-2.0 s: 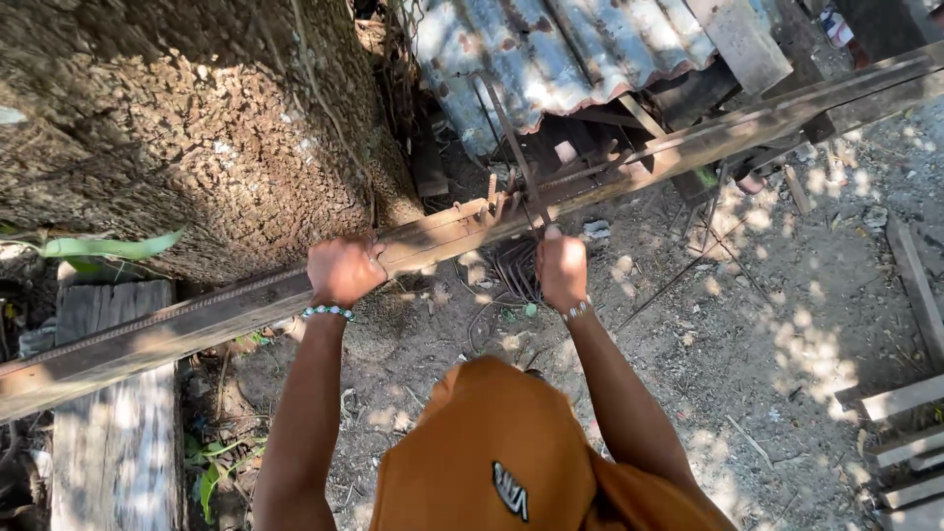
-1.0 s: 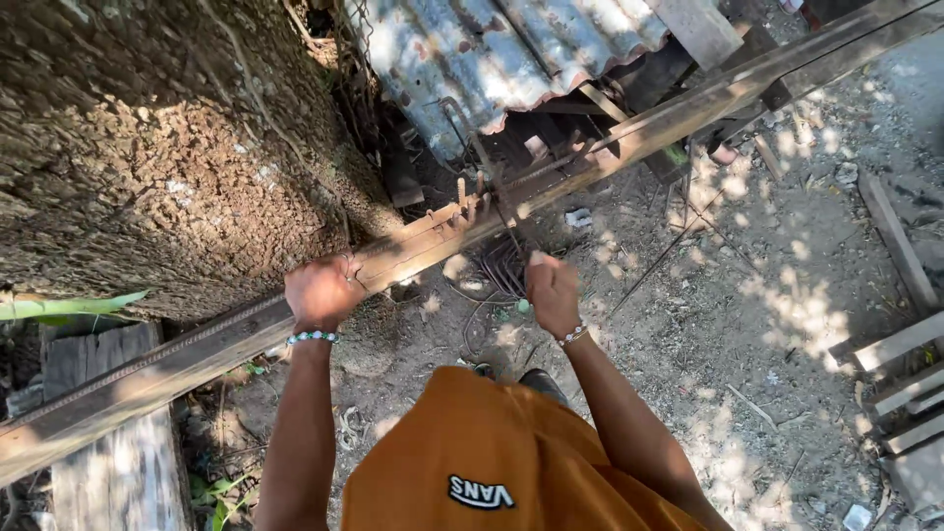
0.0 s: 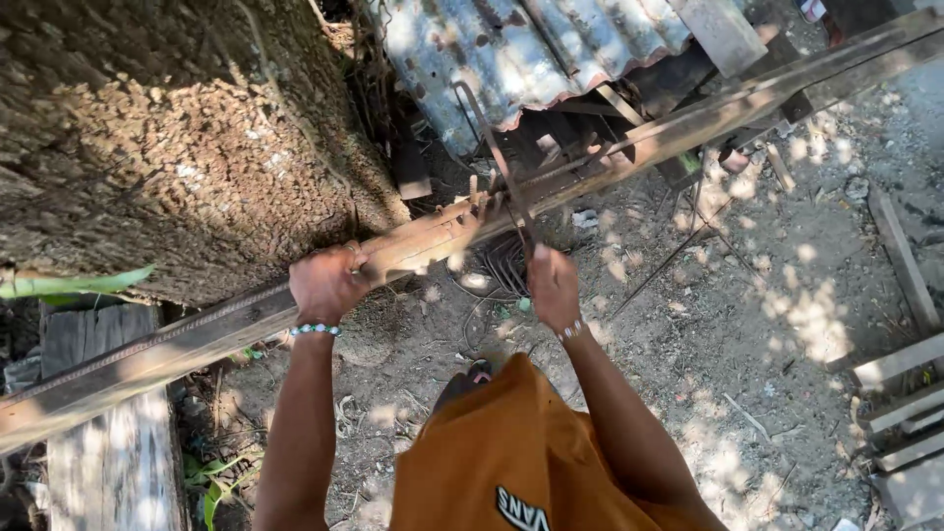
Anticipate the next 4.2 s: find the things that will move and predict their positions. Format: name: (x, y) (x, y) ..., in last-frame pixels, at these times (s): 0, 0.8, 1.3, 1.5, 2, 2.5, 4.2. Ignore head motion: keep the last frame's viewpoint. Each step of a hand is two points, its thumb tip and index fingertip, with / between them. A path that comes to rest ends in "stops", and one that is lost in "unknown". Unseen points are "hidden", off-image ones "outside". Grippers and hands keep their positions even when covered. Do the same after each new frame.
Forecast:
rusty metal hacksaw: (501, 165) (504, 156) (547, 270) (508, 189) (541, 249) (500, 148) (515, 198)
left hand: (364, 270)/(351, 274) (357, 281)/(345, 278) (359, 281)/(349, 275) (360, 276)/(351, 274) (361, 267)/(354, 270) (354, 268)/(355, 267) (361, 267)/(365, 258)
right hand: (544, 245)/(532, 291) (548, 223)/(529, 261) (603, 365)/(580, 395) (565, 277)/(550, 316) (591, 338)/(571, 369) (549, 226)/(536, 262) (576, 268)/(552, 303)

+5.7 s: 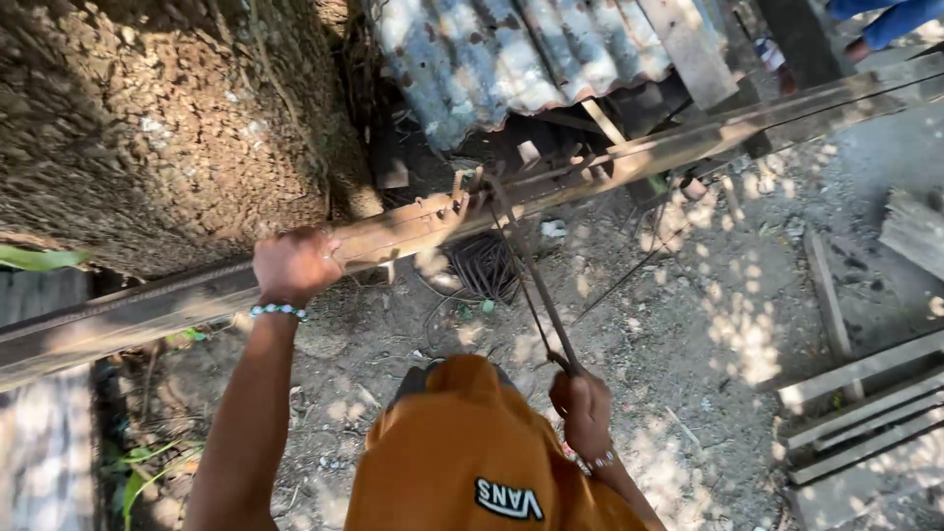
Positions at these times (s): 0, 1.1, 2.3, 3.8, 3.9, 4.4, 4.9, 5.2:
rusty metal hacksaw: (534, 277) (507, 199) (502, 182) (496, 142) (497, 147) (521, 243) (516, 227) (527, 255)
left hand: (334, 246)/(327, 241) (333, 250)/(323, 249) (331, 241)/(314, 252) (332, 252)/(319, 253) (332, 248)/(317, 254) (332, 252)/(320, 254) (327, 257)/(320, 260) (326, 254)/(316, 265)
right hand: (580, 374)/(565, 409) (539, 279)/(523, 319) (532, 266)/(518, 308) (526, 219)/(513, 258) (533, 233)/(516, 270) (561, 331)/(544, 367) (547, 310)/(535, 345) (563, 347)/(557, 382)

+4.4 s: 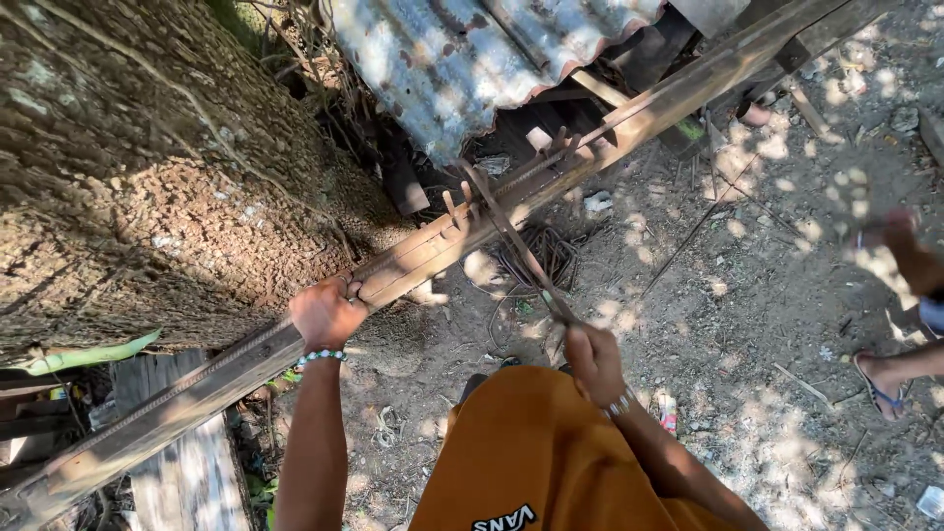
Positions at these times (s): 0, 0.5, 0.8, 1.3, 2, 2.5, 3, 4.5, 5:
rusty metal hacksaw: (519, 248) (511, 233) (529, 258) (507, 215) (467, 177) (489, 206) (520, 247) (471, 179) (503, 222)
right hand: (577, 328)/(571, 366) (561, 309)/(560, 345) (584, 344)/(588, 379) (557, 292)/(555, 330) (513, 249)/(519, 292) (538, 281)/(541, 327) (573, 333)/(561, 371) (525, 263)/(520, 295) (555, 303)/(556, 337)

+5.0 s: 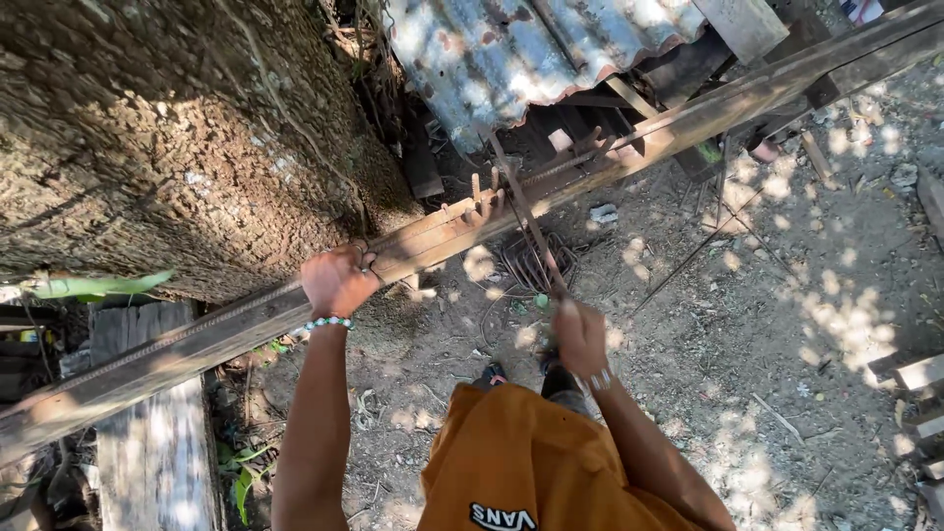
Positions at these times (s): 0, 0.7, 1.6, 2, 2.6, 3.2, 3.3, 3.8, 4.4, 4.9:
rusty metal hacksaw: (527, 215) (556, 266) (551, 262) (502, 156) (513, 183) (554, 273) (551, 257) (513, 183) (503, 155) (548, 272)
left hand: (371, 264)/(359, 273) (372, 255)/(360, 271) (369, 264)/(361, 280) (371, 263)/(358, 279) (376, 260)/(360, 273) (358, 280)/(368, 280) (364, 273)/(363, 282) (372, 259)/(360, 269) (364, 261)/(359, 267) (346, 274)/(349, 281)
right hand: (568, 302)/(563, 336) (609, 364)/(593, 406) (602, 364)/(591, 399) (537, 235)/(534, 277) (551, 262)/(546, 297) (605, 376)/(598, 406) (599, 349)/(589, 385) (550, 270)/(551, 305) (540, 227)/(536, 270) (596, 380)/(595, 408)

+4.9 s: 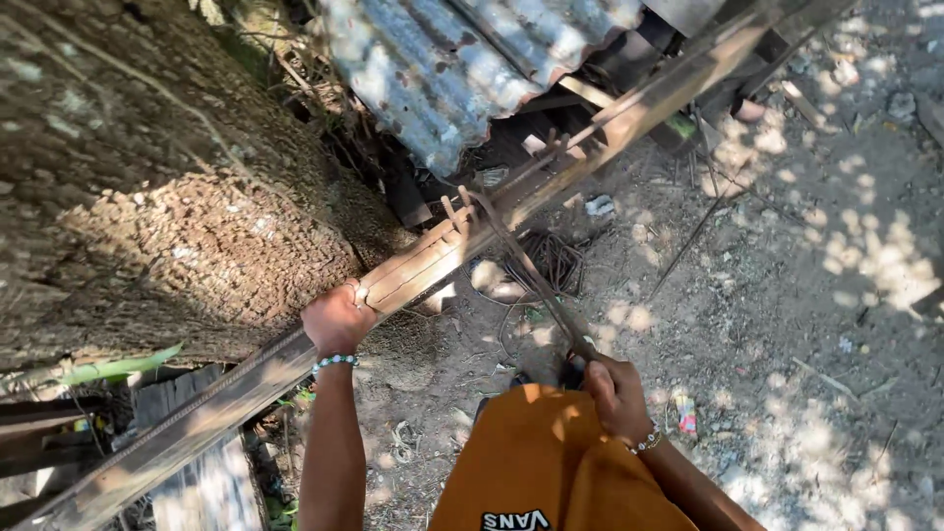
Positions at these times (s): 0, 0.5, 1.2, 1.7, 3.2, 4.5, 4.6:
rusty metal hacksaw: (528, 270) (454, 174) (449, 162) (531, 274) (518, 240) (461, 181) (452, 163)
left hand: (347, 310)/(350, 316) (364, 289)/(354, 303) (361, 303)/(352, 308) (365, 289)/(358, 312) (362, 285)/(354, 278) (362, 291)/(351, 299) (362, 292)/(353, 303)
right hand: (593, 365)/(600, 393) (507, 234)/(513, 275) (502, 222)/(511, 264) (590, 356)/(594, 394) (573, 315)/(569, 352) (507, 244)/(517, 284) (499, 226)/(510, 270)

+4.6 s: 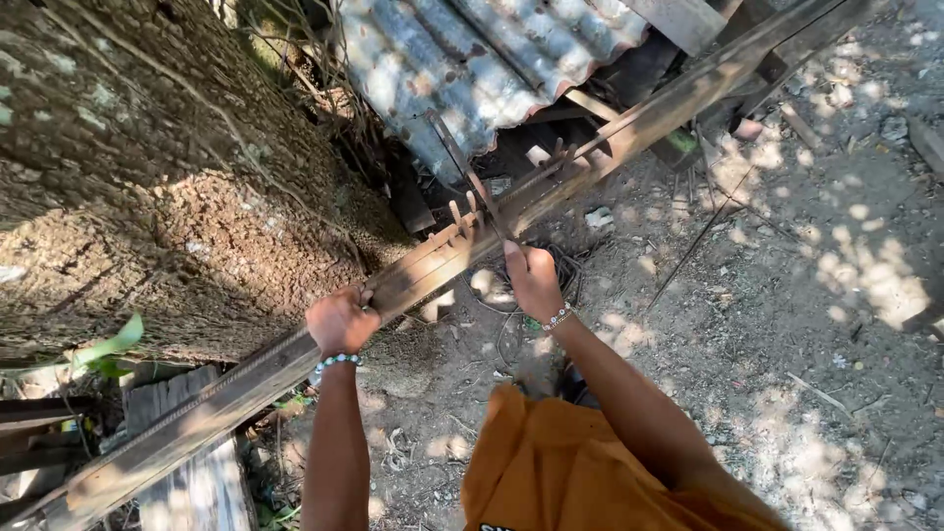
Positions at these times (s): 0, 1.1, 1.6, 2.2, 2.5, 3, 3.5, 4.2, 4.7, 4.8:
rusty metal hacksaw: (470, 177) (507, 240) (470, 183) (544, 283) (471, 180) (547, 281) (475, 180) (473, 183) (528, 270) (530, 266)
right hand: (514, 241)/(522, 285) (552, 311)/(556, 345) (515, 254)/(520, 292) (604, 374)/(602, 408) (519, 250)/(521, 292) (606, 362)/(603, 405) (514, 253)/(517, 288) (516, 255)/(519, 290) (585, 356)/(582, 397) (591, 345)/(585, 396)

